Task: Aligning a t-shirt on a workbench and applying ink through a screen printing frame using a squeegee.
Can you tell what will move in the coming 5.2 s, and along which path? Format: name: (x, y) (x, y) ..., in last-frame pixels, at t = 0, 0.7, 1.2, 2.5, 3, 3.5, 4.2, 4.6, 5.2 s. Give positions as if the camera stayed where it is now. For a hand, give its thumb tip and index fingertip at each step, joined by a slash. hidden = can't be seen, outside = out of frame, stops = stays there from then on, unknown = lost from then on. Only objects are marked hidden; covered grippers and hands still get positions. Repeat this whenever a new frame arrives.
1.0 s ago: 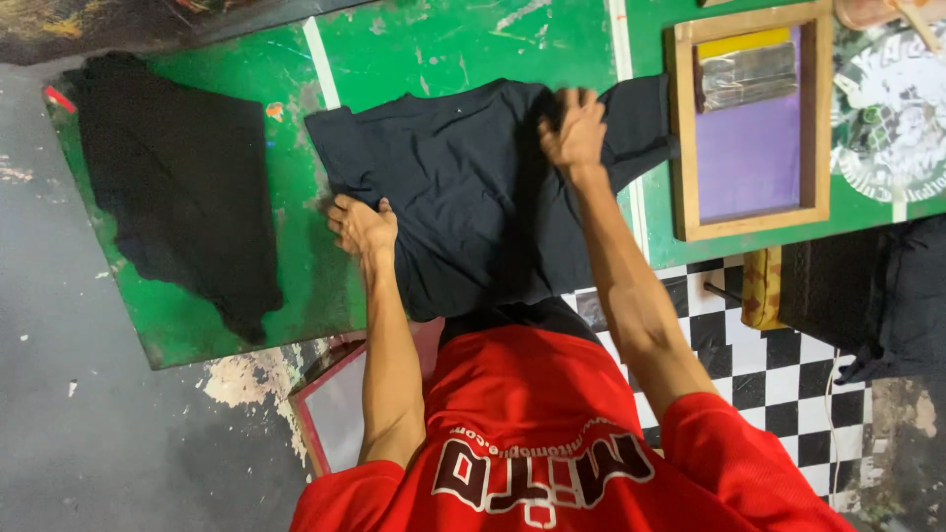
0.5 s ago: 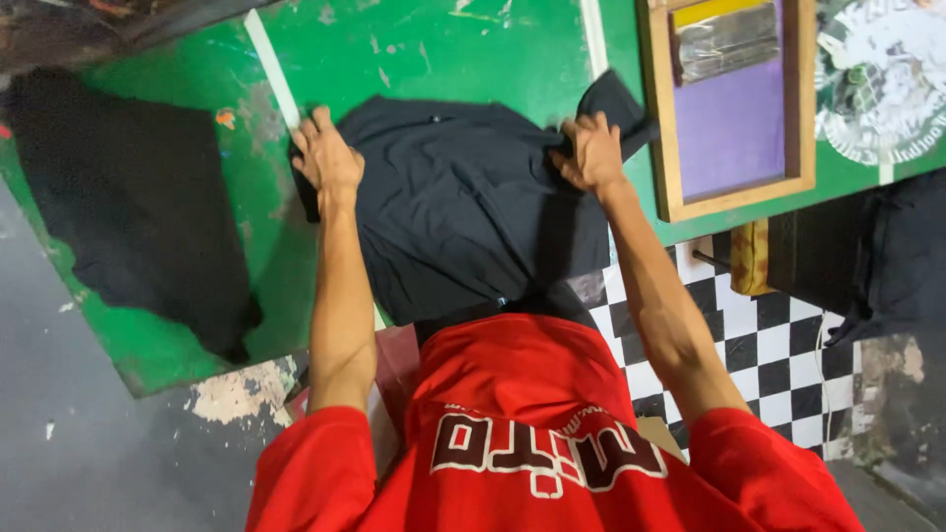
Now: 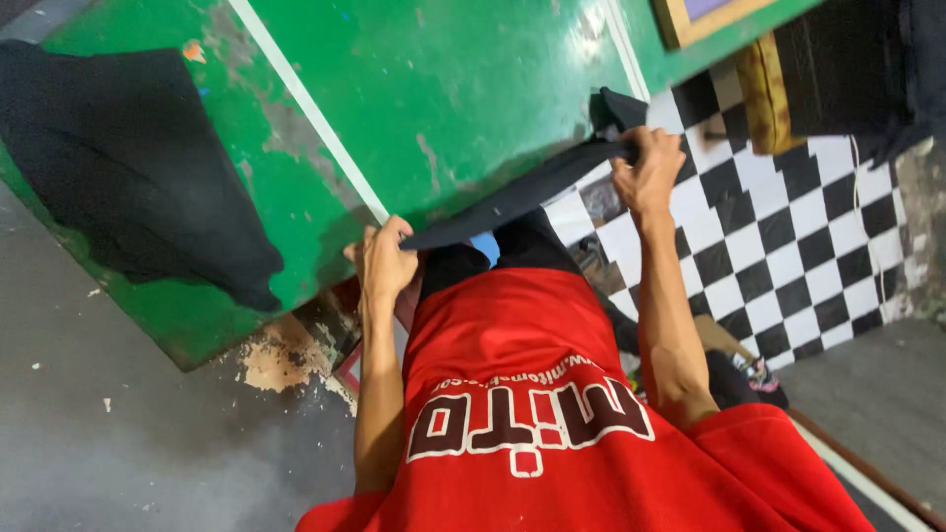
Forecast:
black t-shirt: (510, 199) (557, 256) (468, 161) (419, 161) (468, 143) (425, 136) (396, 146) (399, 162) (425, 157)
left hand: (412, 246)/(408, 234) (431, 333)/(422, 312) (338, 154)/(299, 120) (375, 257)/(368, 259) (394, 291)/(396, 289) (407, 243)/(392, 248) (362, 278)/(354, 279) (340, 211)/(313, 207) (329, 136)/(299, 114)
right hand: (617, 158)/(623, 142) (711, 162)/(727, 133) unknown

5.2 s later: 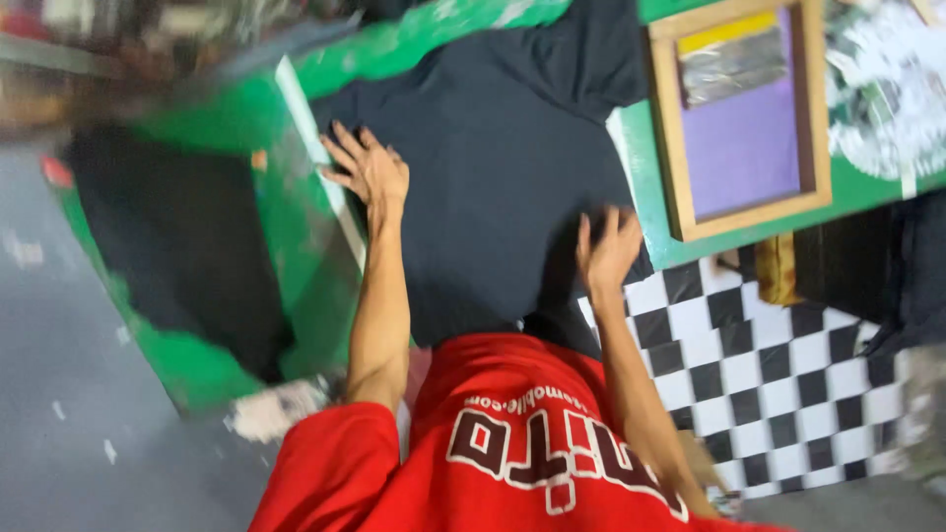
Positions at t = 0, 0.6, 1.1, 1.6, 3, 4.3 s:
black t-shirt: (488, 177) (492, 225) (474, 241) (501, 231) (504, 203) (540, 135)
left hand: (394, 150)/(369, 127) (478, 77)/(464, 56) (456, 13)/(448, 16) (485, 157)/(479, 126) (487, 322)/(464, 270) (520, 179)/(487, 140)
right hand: (584, 225)/(604, 212) (597, 294)/(602, 295) (576, 321)/(583, 320) (593, 296)/(613, 286) (570, 286)/(612, 265) (589, 168)/(617, 114)

